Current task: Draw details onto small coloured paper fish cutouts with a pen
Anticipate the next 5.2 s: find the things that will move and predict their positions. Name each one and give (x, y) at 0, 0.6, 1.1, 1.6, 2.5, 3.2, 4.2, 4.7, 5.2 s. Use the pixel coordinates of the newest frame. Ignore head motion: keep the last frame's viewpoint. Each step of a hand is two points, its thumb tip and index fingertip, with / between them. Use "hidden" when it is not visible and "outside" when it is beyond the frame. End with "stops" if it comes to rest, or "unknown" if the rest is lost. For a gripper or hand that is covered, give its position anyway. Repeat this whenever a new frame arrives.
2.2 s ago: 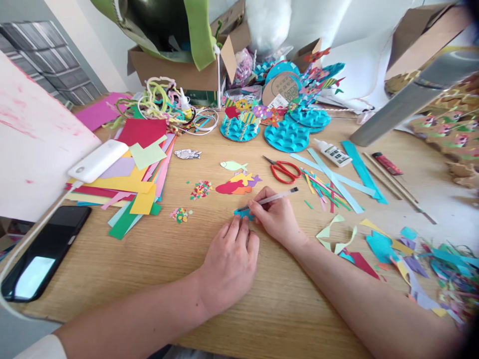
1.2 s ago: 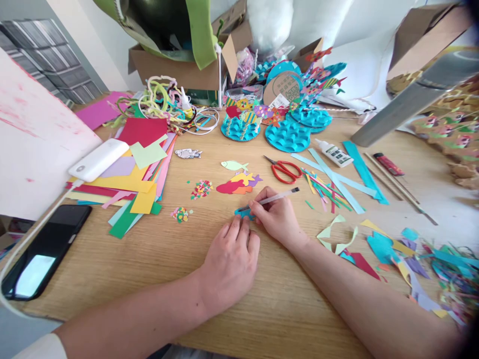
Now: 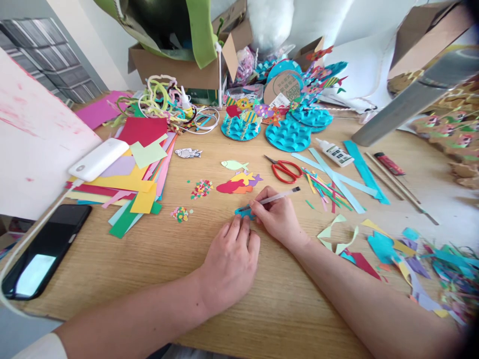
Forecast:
translucent pen with black ends: (270, 198) (271, 198) (270, 199) (271, 199) (273, 198) (278, 198) (288, 197) (279, 200) (271, 199)
right hand: (250, 203)/(257, 207) (251, 201)/(257, 207) (250, 201)/(257, 207) (250, 201)/(257, 206) (251, 200)/(259, 205) (259, 197)/(266, 202) (264, 191)/(269, 198) (255, 199)/(263, 204) (249, 202)/(257, 205)

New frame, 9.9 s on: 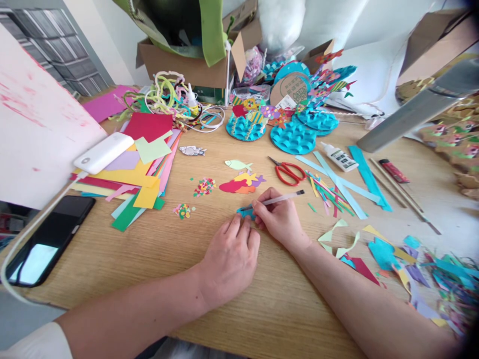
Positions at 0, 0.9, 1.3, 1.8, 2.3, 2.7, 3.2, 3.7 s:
translucent pen with black ends: (272, 200) (273, 201) (273, 201) (274, 200) (277, 200) (291, 203) (278, 210) (384, 95)
right hand: (251, 202)/(259, 207) (252, 202)/(259, 206) (252, 202)/(259, 206) (252, 202)/(260, 206) (254, 199)/(262, 204) (272, 190)/(264, 188) (270, 204)/(261, 199) (439, 69)/(378, 89)

